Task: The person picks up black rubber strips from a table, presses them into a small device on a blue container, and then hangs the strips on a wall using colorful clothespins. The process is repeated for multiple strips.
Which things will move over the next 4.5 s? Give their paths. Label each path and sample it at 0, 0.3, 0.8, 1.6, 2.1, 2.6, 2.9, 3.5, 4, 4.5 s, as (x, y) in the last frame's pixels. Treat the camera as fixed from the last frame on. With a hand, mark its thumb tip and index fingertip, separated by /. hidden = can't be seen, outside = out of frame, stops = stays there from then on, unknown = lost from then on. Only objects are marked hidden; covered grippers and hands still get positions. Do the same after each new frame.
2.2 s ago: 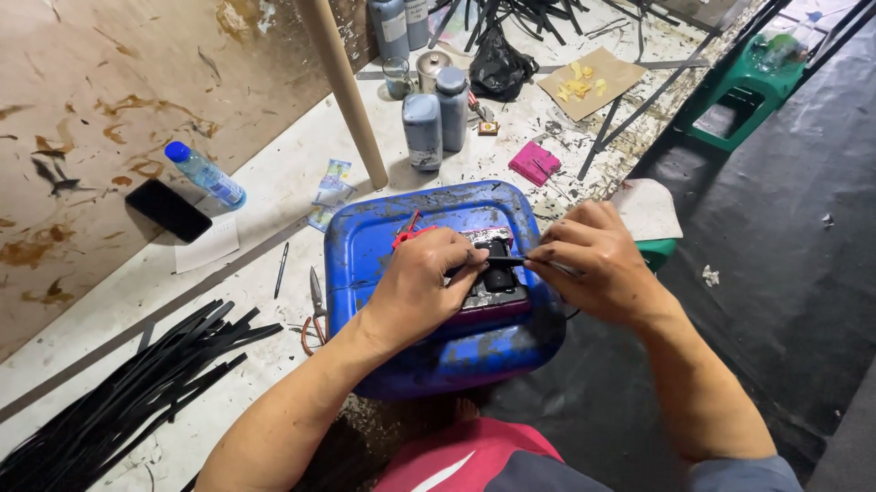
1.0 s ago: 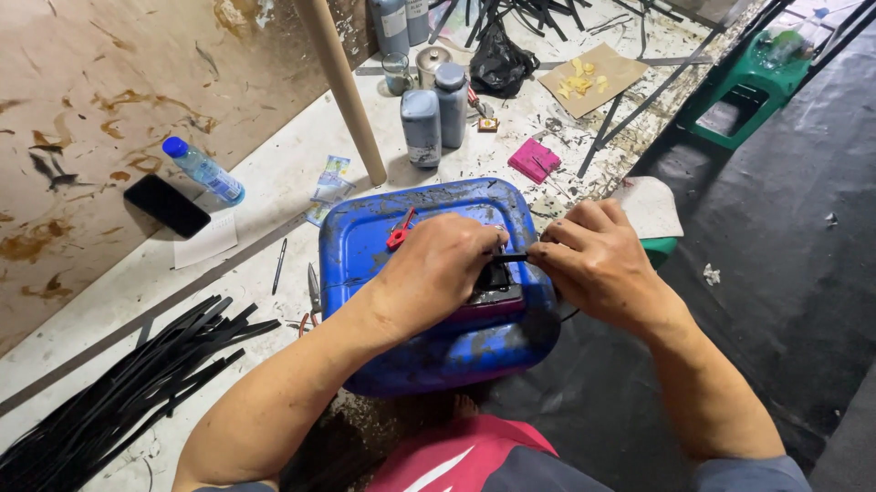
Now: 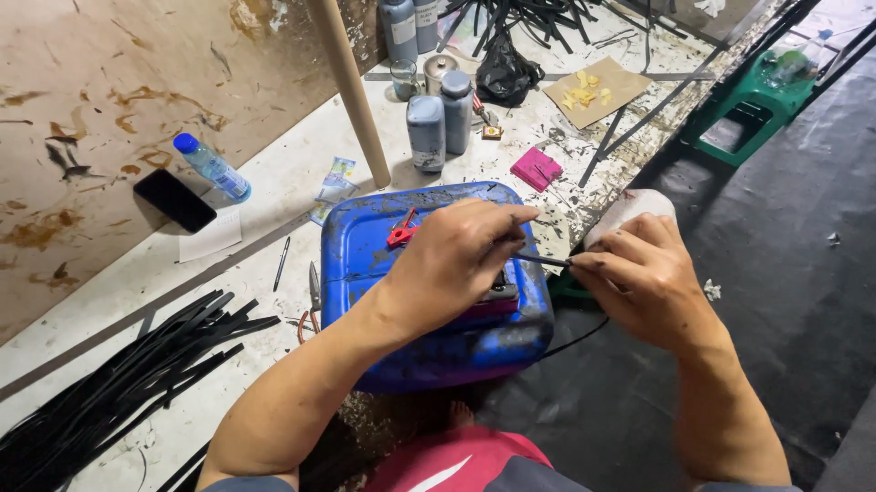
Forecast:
black rubber strip: (554, 261) (556, 289) (503, 446) outside outside outside outside outside outside hidden
left hand: (524, 239)/(536, 224) (510, 307)/(506, 307) (487, 465)/(485, 465) outside outside outside unknown
right hand: (573, 264)/(576, 267) (581, 297)/(577, 299) (525, 456)/(523, 454) outside outside outside outside outside outside unknown

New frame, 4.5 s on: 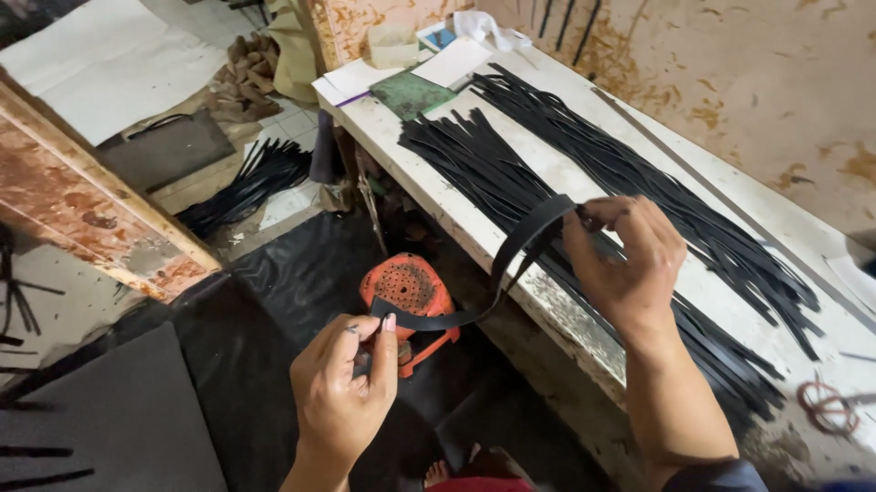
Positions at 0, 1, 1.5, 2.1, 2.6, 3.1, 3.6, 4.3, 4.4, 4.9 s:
black rubber strip: (534, 223) outside outside outside outside outside outside outside outside outside
left hand: (387, 318)/(380, 341) (333, 92)/(333, 123) (336, 16)/(336, 29) outside outside outside outside outside outside outside
right hand: (574, 211)/(590, 227) outside outside outside outside outside outside outside outside outside

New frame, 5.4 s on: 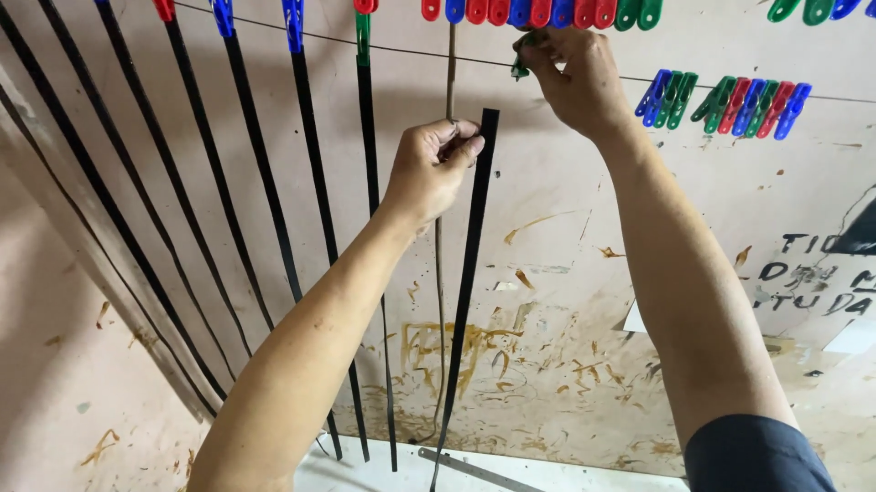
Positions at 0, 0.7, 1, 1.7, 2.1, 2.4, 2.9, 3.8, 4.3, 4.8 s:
black rubber strip: (465, 290) (466, 284) (472, 273) (476, 259) (477, 263) (468, 265) (445, 252) (440, 268) stops
green clothespin: (523, 57) (504, 59) (500, 61) (501, 66) (497, 64) (483, 64) (452, 58) (442, 62) stops
left hand: (482, 141)/(489, 140) (477, 131)/(484, 129) (480, 121)/(490, 118) (485, 108)/(496, 101) (472, 195)/(475, 171) (454, 238)/(466, 210) (433, 241)/(443, 212) (428, 241)/(437, 211) (429, 246)/(436, 210) (427, 249)/(432, 211)
right hand: (526, 48)/(521, 46) (518, 27)/(514, 38) (518, 24)/(515, 32) (509, 33)/(511, 47) (513, 28)/(517, 36) (499, 27)/(503, 38) (471, 19)/(470, 29) (464, 22)/(481, 41) (470, 23)/(474, 43) (461, 25)/(464, 38)

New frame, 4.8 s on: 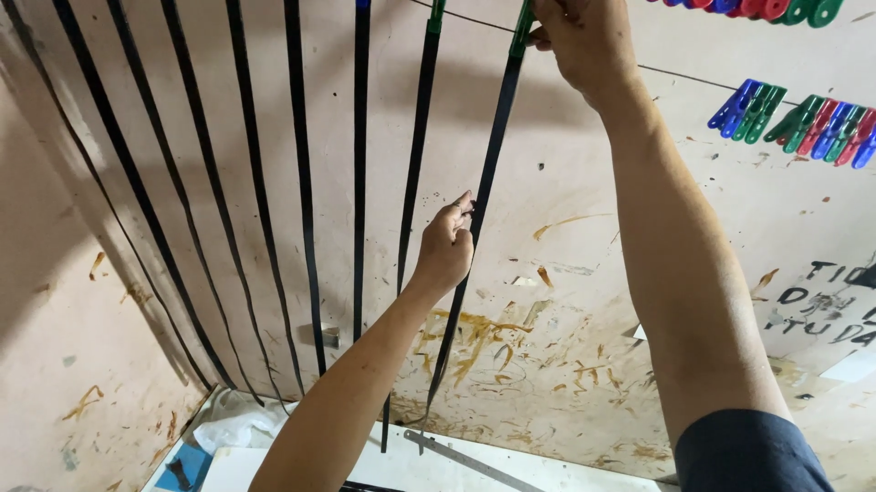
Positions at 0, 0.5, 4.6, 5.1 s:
black rubber strip: (472, 246) (469, 243) (455, 235) (457, 242)
left hand: (461, 231)/(468, 192) (457, 231)/(463, 192) (444, 240)/(449, 201) (446, 241)/(450, 199)
right hand: outside/(539, 11) outside/(532, 4) (526, 34)/(491, 26) unknown

